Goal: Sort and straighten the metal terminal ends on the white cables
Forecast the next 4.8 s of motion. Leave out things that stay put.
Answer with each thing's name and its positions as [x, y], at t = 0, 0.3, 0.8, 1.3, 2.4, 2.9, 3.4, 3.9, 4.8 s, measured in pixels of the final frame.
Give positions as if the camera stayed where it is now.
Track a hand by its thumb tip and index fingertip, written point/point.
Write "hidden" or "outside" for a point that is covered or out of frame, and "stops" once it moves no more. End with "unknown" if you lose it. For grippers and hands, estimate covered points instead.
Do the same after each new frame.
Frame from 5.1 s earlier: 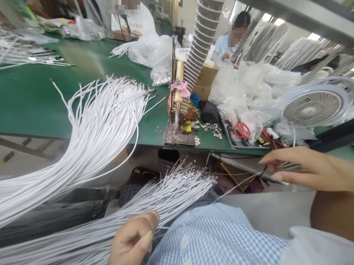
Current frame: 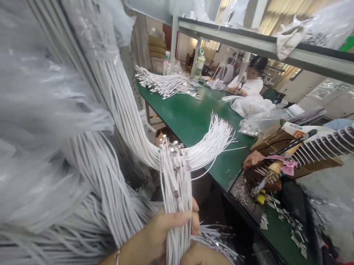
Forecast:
bundle of white cables with metal terminals: [177, 193] [194, 195] [207, 210] [213, 201] [232, 166] [234, 165] [233, 167] [235, 168] [233, 177]
thin solder wire: hidden hidden hidden hidden [257, 204] [257, 203] [255, 203] [257, 203] [257, 214]
left hand: [190, 214]/[197, 207] [210, 218]/[208, 226] [218, 254]/[219, 241] [235, 243]/[229, 242] [248, 196]/[243, 194] [250, 194]/[245, 191] [249, 194]/[246, 191] [250, 196]/[247, 194] [250, 208]/[246, 203]
right hand: outside outside [229, 236]/[223, 228] [241, 234]/[247, 245] [263, 212]/[263, 214] [262, 211]/[264, 212] [261, 212]/[263, 214] [262, 209]/[263, 211] [264, 221]/[262, 219]

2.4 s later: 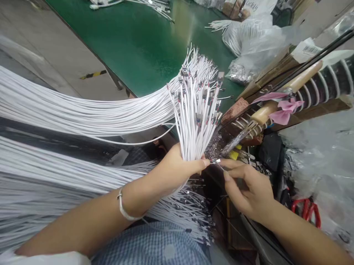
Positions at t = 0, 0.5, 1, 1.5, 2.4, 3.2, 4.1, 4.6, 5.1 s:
bundle of white cables with metal terminals: [195, 125] [197, 123] [197, 125] [199, 127] [195, 140] [172, 179] [158, 182] [157, 184] [156, 184]
thin solder wire: [222, 169] [222, 167] [220, 168] [222, 168] [218, 180] hidden hidden hidden hidden
left hand: [211, 162]/[205, 160] [214, 159]/[207, 157] [213, 159]/[209, 156] [213, 161]/[209, 160] [210, 176]/[206, 170] [179, 210]/[182, 200] [167, 217]/[170, 200] [167, 218]/[173, 196] [167, 220]/[168, 210]
right hand: [227, 177]/[226, 180] [227, 175]/[227, 178] [225, 176]/[226, 180] [226, 174]/[226, 176] [225, 186]/[222, 187] [202, 199]/[200, 191] [185, 203]/[191, 205] [185, 194]/[195, 204] [184, 197]/[193, 201]

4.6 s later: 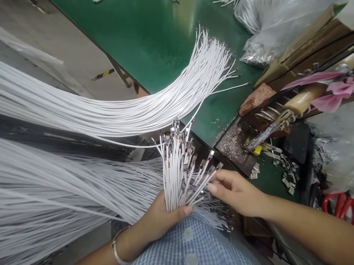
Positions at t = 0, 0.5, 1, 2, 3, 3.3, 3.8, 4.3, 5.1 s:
bundle of white cables with metal terminals: [178, 177] [178, 177] [171, 164] [170, 172] [175, 176] [175, 176] [173, 172] [176, 173] [177, 171]
left hand: [191, 207]/[193, 188] [191, 209]/[190, 200] [185, 192]/[184, 184] [186, 200]/[183, 199] [192, 206]/[189, 192] [190, 205]/[187, 196] [186, 199]/[185, 192] [190, 201]/[189, 196] [189, 198]/[187, 195]
right hand: [208, 187]/[217, 195] [208, 189]/[215, 193] [213, 192]/[221, 194] [216, 206]/[231, 202] [208, 194]/[214, 199] [208, 191]/[212, 195] [207, 195]/[216, 197] [204, 187]/[209, 193] [209, 176]/[207, 193]

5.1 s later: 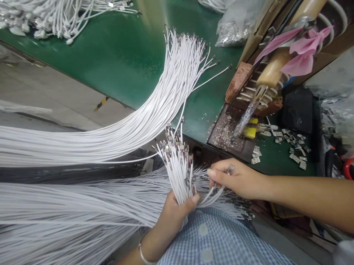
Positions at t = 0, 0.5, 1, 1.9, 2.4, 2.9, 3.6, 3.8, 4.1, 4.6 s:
bundle of white cables with metal terminals: [179, 174] [177, 177] [173, 174] [172, 168] [180, 172] [191, 176] [191, 176] [190, 175] [188, 171] [187, 171]
left hand: [198, 197]/[196, 194] [200, 203]/[194, 202] [190, 193]/[193, 192] [192, 191]/[190, 187] [202, 197]/[198, 191] [210, 205]/[208, 192] [210, 205]/[208, 192] [209, 204]/[205, 189] [205, 195]/[201, 192] [204, 194]/[199, 192]
right hand: [206, 173]/[212, 188] [203, 175]/[215, 183] [207, 180]/[209, 180] [211, 194]/[220, 197] [216, 190]/[217, 194] [214, 197]/[214, 200] [214, 196]/[213, 199] [213, 196]/[211, 197] [213, 192]/[220, 199] [213, 190]/[220, 196]

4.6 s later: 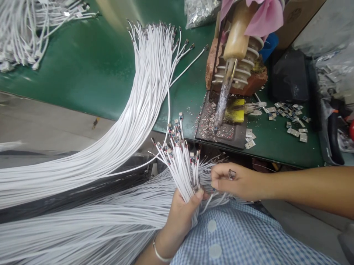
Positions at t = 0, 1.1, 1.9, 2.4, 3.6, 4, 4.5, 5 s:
bundle of white cables with metal terminals: [183, 171] [174, 149] [176, 131] [175, 129] [176, 138] [184, 157] [178, 164] [180, 166]
thin solder wire: hidden [261, 156] [221, 141] [221, 140] [222, 148] hidden hidden hidden
left hand: [204, 191]/[201, 188] [205, 173]/[197, 174] [209, 151]/[200, 149] [209, 149]/[199, 147] [206, 160]/[198, 158] [209, 182]/[200, 175] [204, 189]/[197, 182] [208, 195]/[200, 185]
right hand: [212, 185]/[220, 190] [282, 165]/[276, 175] [231, 147]/[227, 152] [230, 146]/[227, 151] [231, 156]/[227, 160] [220, 176]/[217, 179] [208, 173]/[205, 177] [202, 192]/[200, 192]

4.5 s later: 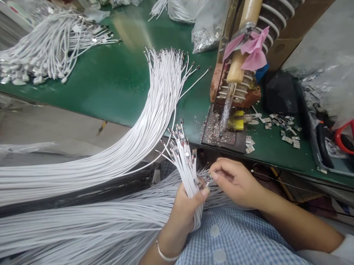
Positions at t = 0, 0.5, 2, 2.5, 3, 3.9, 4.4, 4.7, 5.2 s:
bundle of white cables with metal terminals: [186, 166] [188, 168] [190, 165] [191, 166] [190, 166] [188, 167] [187, 166] [186, 166] [178, 159]
left hand: [210, 189]/[203, 184] [214, 195]/[205, 187] [205, 185]/[206, 179] [207, 185]/[206, 178] [206, 186]/[203, 174] [206, 184]/[204, 181] [203, 182]/[205, 182] [202, 182]/[203, 184] [202, 176]/[201, 180]
right hand: [214, 175]/[211, 178] [208, 194]/[206, 192] [214, 178]/[212, 175] [210, 174]/[215, 177] [211, 175]/[210, 173] [216, 176]/[214, 178] [212, 175]/[208, 177] [250, 197]/[233, 194] outside

